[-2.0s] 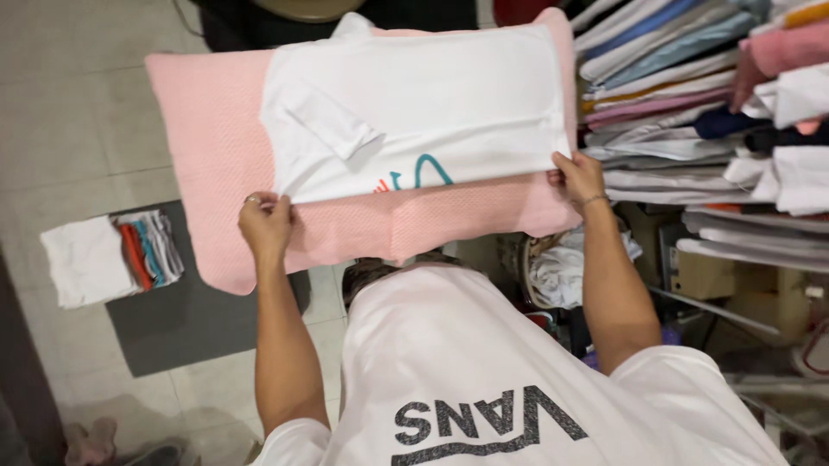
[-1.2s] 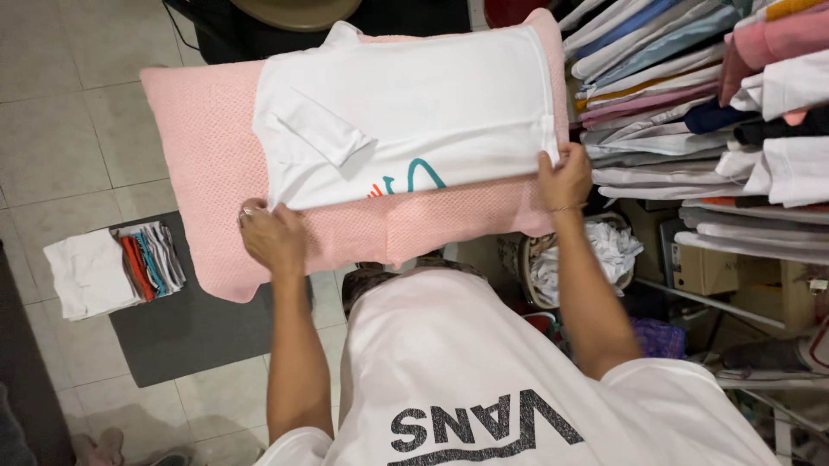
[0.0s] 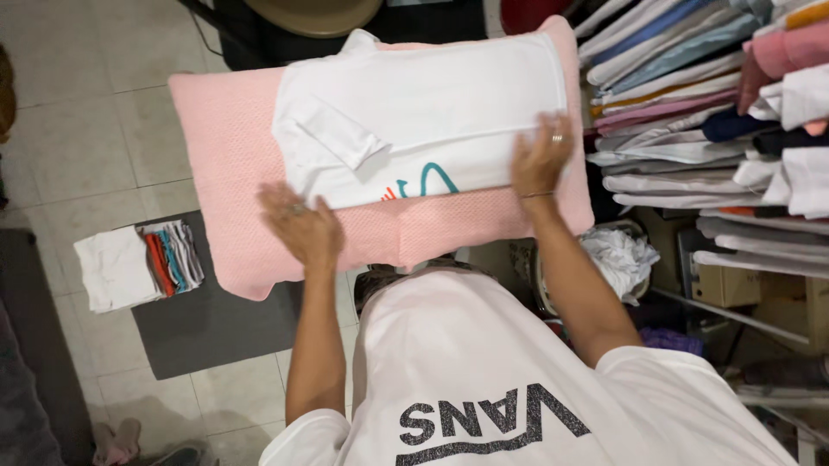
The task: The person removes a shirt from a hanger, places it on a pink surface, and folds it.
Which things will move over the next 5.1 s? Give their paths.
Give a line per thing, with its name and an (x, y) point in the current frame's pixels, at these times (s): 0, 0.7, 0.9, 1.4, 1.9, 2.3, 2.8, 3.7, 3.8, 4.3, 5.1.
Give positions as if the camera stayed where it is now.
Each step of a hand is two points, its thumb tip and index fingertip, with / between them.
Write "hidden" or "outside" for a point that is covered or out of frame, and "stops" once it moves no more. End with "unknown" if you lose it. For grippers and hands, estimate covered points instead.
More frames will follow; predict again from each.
white T-shirt with teal and orange print: (420, 119) (428, 120) (430, 122) (436, 121) (423, 122) (418, 121) (427, 120) (424, 124) (426, 124) (430, 126) (439, 126)
left hand: (319, 196)/(277, 182) (339, 220)/(309, 205) (326, 159)/(304, 143) (341, 98)/(330, 92) (351, 189)/(355, 185) (318, 164)/(317, 151) (316, 144)/(312, 145) (360, 181)/(320, 141) (360, 185)/(317, 143) (348, 174)/(330, 141) (314, 177)/(287, 157)
right hand: (517, 137)/(539, 114) (386, 103)/(393, 103) (383, 99)/(388, 97) (391, 113)/(392, 102) (409, 165)/(402, 161) (412, 139)/(414, 128) (397, 130)/(398, 127) (356, 168)/(366, 126) (365, 163)/(378, 120) (361, 172)/(367, 133) (525, 140)/(559, 117)

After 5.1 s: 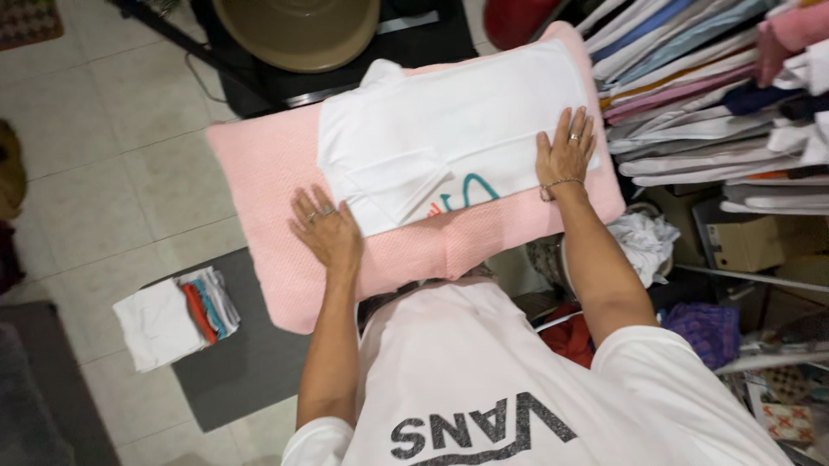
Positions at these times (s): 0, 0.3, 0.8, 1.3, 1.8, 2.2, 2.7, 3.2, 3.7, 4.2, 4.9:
white T-shirt with teal and orange print: (456, 137) (455, 140) (443, 145) (445, 147) (438, 156) (439, 156) (448, 152) (436, 157) (428, 175) (440, 163) (439, 164)
left hand: (343, 204)/(313, 188) (341, 209)/(329, 210) (330, 217)/(329, 238) (350, 159)/(325, 151) (389, 93)/(367, 75) (355, 82)/(334, 96) (333, 91)/(322, 78) (323, 94)/(299, 57) (309, 164)/(307, 131) (340, 199)/(337, 197) (324, 203)/(319, 198)
right hand: (540, 138)/(570, 111) (581, 132)/(599, 129) (572, 143)/(580, 152) (535, 112)/(550, 91) (453, 97)/(454, 63) (493, 71)/(497, 55) (509, 67)/(508, 62) (532, 80)/(530, 71) (547, 114)/(546, 109) (553, 127)/(553, 121) (554, 129)/(554, 122)

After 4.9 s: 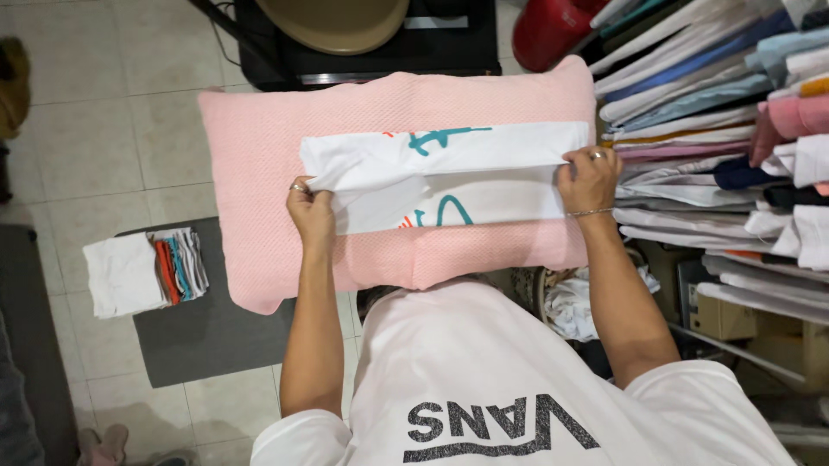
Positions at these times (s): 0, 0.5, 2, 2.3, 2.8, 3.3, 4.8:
left hand: (326, 191)/(322, 185) (331, 189)/(327, 191) (309, 134)/(318, 128) (313, 127)/(314, 129) (341, 122)/(328, 110) (322, 119)/(310, 131) (331, 120)/(288, 105)
right hand: (566, 166)/(567, 159) (570, 171)/(569, 166) (371, 225)/(368, 217) (372, 229)/(370, 223) (468, 154)/(475, 153) (573, 120)/(585, 130) (562, 129)/(597, 118)

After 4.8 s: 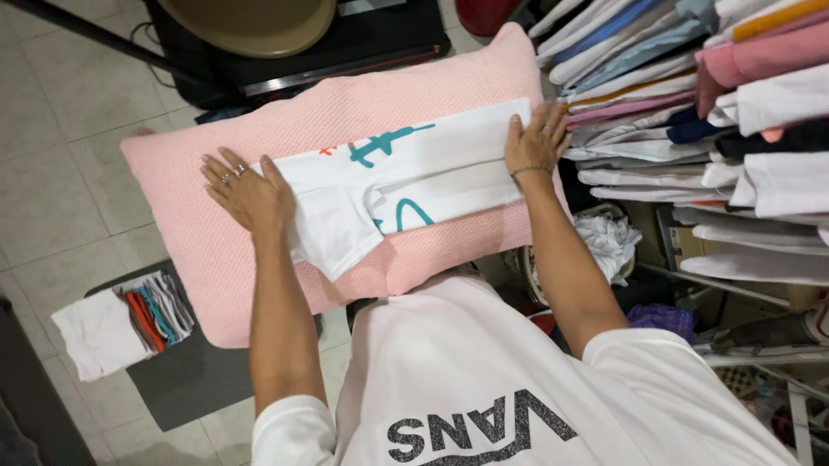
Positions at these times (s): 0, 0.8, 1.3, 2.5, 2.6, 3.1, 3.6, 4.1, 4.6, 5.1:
white T-shirt with teal and orange print: (404, 179) (389, 186) (382, 184) (393, 176) stops
left hand: (267, 160)/(219, 153) (262, 168)/(222, 156) (352, 190)/(313, 167) (345, 267)/(331, 248) (340, 264)/(332, 250) (335, 266)/(332, 258) (332, 266)/(328, 258) (333, 266)/(327, 260) (331, 269)/(329, 262) (325, 273)/(325, 267)
right hand: (515, 118)/(549, 101) (477, 136)/(503, 106) (392, 177)/(407, 139) (389, 241)/(377, 215) (381, 242)/(366, 215) (379, 240)/(374, 216) (375, 243)/(371, 217) (381, 238)/(369, 219) (386, 229)/(382, 221) (382, 238)/(375, 231)

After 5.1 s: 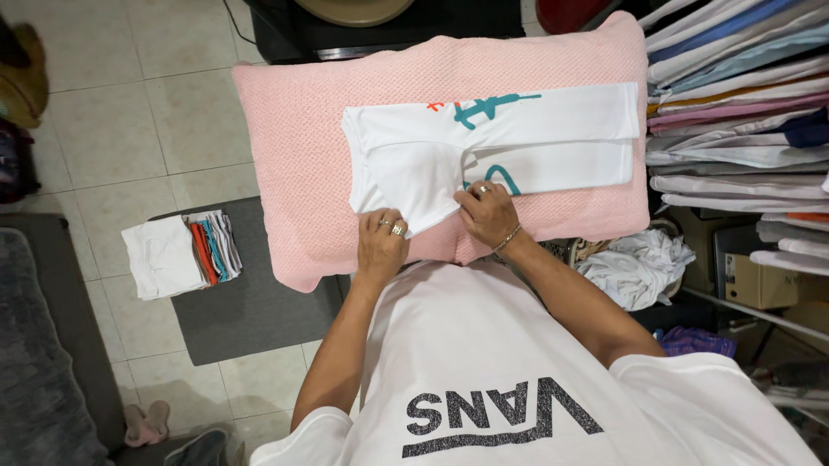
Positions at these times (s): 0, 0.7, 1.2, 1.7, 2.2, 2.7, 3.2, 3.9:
left hand: (402, 231)/(405, 224) (378, 124)/(376, 126) (380, 135)/(372, 146) (377, 136)/(369, 146) (412, 153)/(391, 114) (383, 151)/(356, 119) (410, 154)/(391, 119) (399, 156)/(376, 119)
right hand: (463, 205)/(458, 196) (442, 138)/(450, 121) (442, 129)/(451, 130) (441, 126)/(455, 139) (396, 162)/(398, 121) (415, 151)/(430, 109) (396, 171)/(404, 127) (541, 123)/(566, 89)

